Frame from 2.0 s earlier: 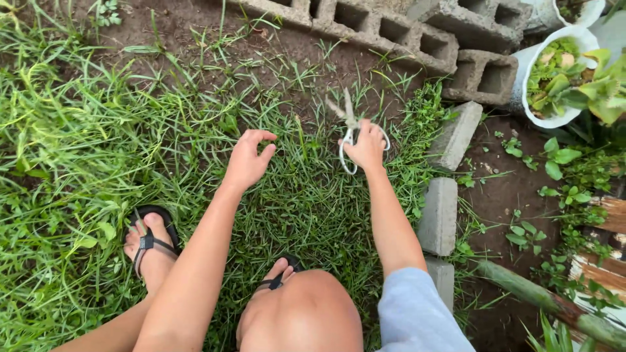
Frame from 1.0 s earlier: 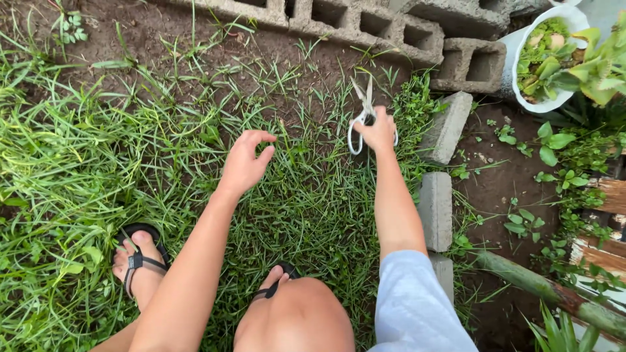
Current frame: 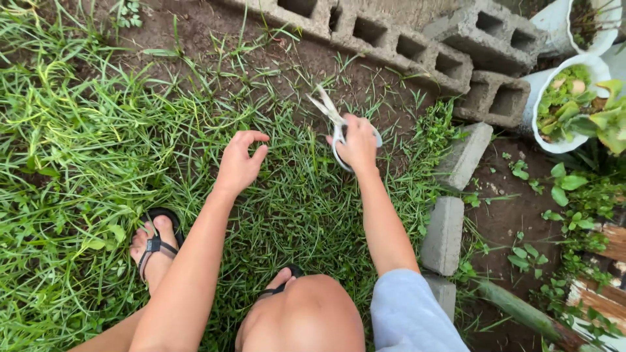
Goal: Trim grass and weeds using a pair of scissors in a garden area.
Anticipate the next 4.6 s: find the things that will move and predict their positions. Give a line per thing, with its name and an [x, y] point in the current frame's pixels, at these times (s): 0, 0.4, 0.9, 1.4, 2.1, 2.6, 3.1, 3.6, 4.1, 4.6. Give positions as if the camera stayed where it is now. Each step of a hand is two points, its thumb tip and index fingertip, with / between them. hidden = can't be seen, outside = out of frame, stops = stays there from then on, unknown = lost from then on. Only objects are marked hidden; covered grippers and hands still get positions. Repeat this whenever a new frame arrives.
white-handled scissors: [338, 122] [322, 100] [310, 65] [323, 73] [322, 79] [298, 78] [246, 87] [261, 76] [271, 75] [287, 115]
left hand: [266, 146]/[265, 136] [262, 143]/[261, 134] [247, 145]/[244, 135] [245, 142]/[243, 132] [242, 140]/[239, 130] [240, 138]/[238, 129] [240, 138]/[238, 128] [232, 136]/[230, 127] stops
right hand: [327, 139]/[346, 116] [318, 116]/[331, 101] [304, 81]/[320, 65] [308, 84]/[332, 73] [312, 94]/[330, 84] [290, 91]/[302, 88] [246, 113]/[258, 79] [258, 96]/[272, 81] [267, 86]/[280, 72] [288, 142]/[293, 107]

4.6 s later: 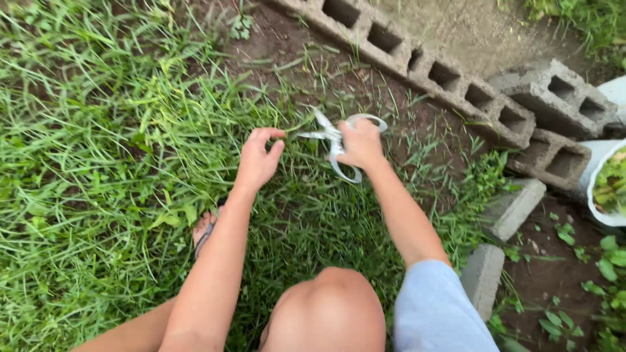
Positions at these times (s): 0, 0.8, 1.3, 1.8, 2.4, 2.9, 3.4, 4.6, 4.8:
white-handled scissors: [334, 135] [334, 126] [330, 145] [344, 145] [341, 145] [386, 152] [459, 241] [353, 170] [348, 172]
left hand: [282, 144]/[281, 136] [267, 140]/[267, 131] [265, 141]/[264, 132] [259, 141]/[259, 132] [256, 114]/[255, 105] [309, 130]/[309, 123] [269, 142]/[287, 145] [314, 124]/[318, 116] [312, 127]/[315, 120]
right hand: [330, 159]/[340, 129] [340, 139]/[346, 126] [328, 171]/[337, 139] [340, 172]/[350, 142] [334, 168]/[350, 139] [370, 159]/[394, 151] [442, 263]/[465, 244] [341, 190]/[363, 172] [343, 187]/[356, 178]

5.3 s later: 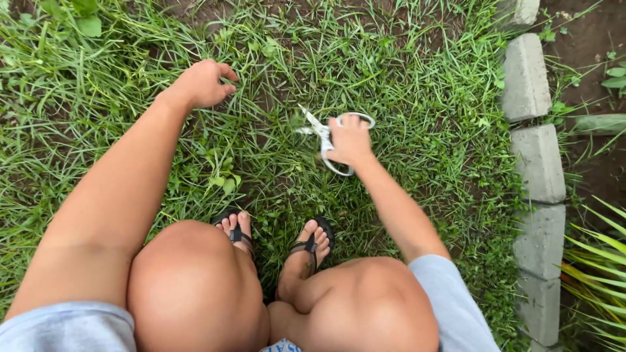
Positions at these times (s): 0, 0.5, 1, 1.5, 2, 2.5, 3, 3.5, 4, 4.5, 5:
white-handled scissors: [324, 132] [314, 125] [271, 106] [331, 137] [309, 132] [266, 123] [267, 131] [263, 122] [287, 105] [379, 163] [371, 134]
left hand: [233, 89]/[233, 78] [224, 94]/[224, 83] [187, 113]/[186, 100] [187, 111]/[187, 100] [189, 97]/[194, 92] [164, 73]/[185, 86] [159, 66]/[179, 79] [152, 74]/[170, 86] [152, 76]/[170, 85] [255, 70]/[261, 78] [265, 86]/[268, 88]
right hand: [318, 160]/[334, 125] [312, 139]/[323, 129] [275, 131]/[282, 99] [339, 163]/[338, 129] [303, 150]/[316, 133] [267, 136]/[276, 121] [271, 163]/[276, 124] [268, 150]/[272, 116] [282, 110]/[292, 102] [361, 178]/[369, 162] [362, 151]/[380, 146]

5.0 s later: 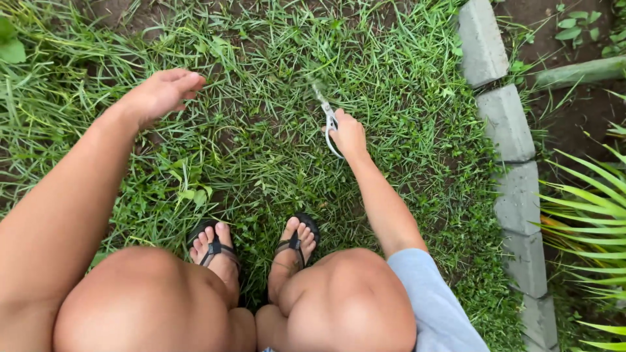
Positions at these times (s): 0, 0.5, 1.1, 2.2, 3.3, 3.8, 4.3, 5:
white-handled scissors: [329, 112] [365, 111] [371, 93] [327, 88] [220, 114] [318, 93] [332, 90] [273, 101]
left hand: [197, 77]/[205, 80] [205, 77]/[213, 81] [183, 79]/[193, 84] [169, 105]/[181, 108] [161, 96]/[171, 98] [154, 98]/[164, 102] stops
right hand: [322, 132]/[340, 124] [354, 130]/[374, 112] [357, 111]/[382, 94] [317, 101]/[337, 96] [254, 117]/[241, 103] [295, 116]/[323, 91] [316, 100]/[343, 99] [267, 119]/[290, 95]

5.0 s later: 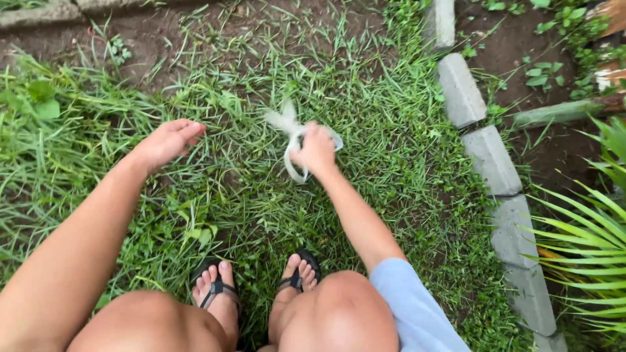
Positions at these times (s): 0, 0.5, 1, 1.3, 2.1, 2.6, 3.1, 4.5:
white-handled scissors: [297, 132] [303, 110] [283, 105] [316, 109] [297, 128] [284, 181] [335, 190] [305, 182]
left hand: [199, 130]/[206, 132] [139, 149]/[149, 150] [134, 154]/[147, 154] [141, 149]/[152, 148] [195, 131]/[200, 133] [211, 124]/[214, 128] [235, 121]/[236, 125] [240, 125]/[240, 129]
right hand: [292, 147]/[312, 127] [297, 125]/[313, 116] [277, 123]/[295, 104] [302, 119]/[325, 111] [296, 148]/[309, 133] [291, 194]/[300, 170] [336, 219]/[342, 187] [310, 189]/[313, 183]

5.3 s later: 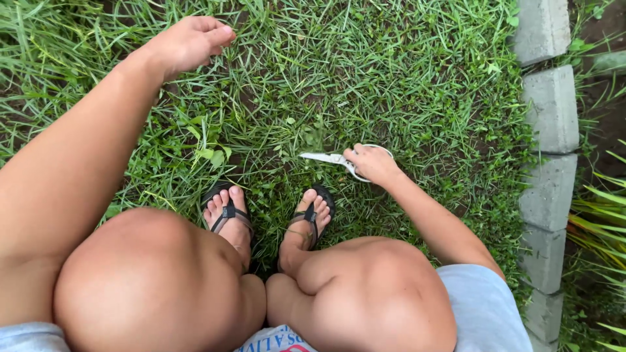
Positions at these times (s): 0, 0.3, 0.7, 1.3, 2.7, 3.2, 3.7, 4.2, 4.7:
white-handled scissors: [341, 159] [315, 134] [279, 107] [314, 98] [265, 102] [234, 99] [298, 112] [264, 87] [351, 66]
broad-leaved weed sprig: [211, 152] [211, 152] [211, 152] outside [126, 1] stops
left hand: [231, 33]/[235, 39] [227, 30]/[227, 37] [215, 43]/[216, 52] [163, 119]/[187, 104] [140, 63]/[142, 44] [131, 61]/[135, 44] [243, 67]/[254, 48] [199, 30]/[210, 16] [216, 34]/[228, 23]
right hand: [354, 167]/[349, 155] [324, 148]/[319, 121] [274, 122]/[278, 107] [318, 114]/[320, 85] [269, 126]/[270, 90] [237, 121]/[245, 98] [297, 136]/[303, 109] [272, 114]/[272, 76] [352, 72]/[361, 67]

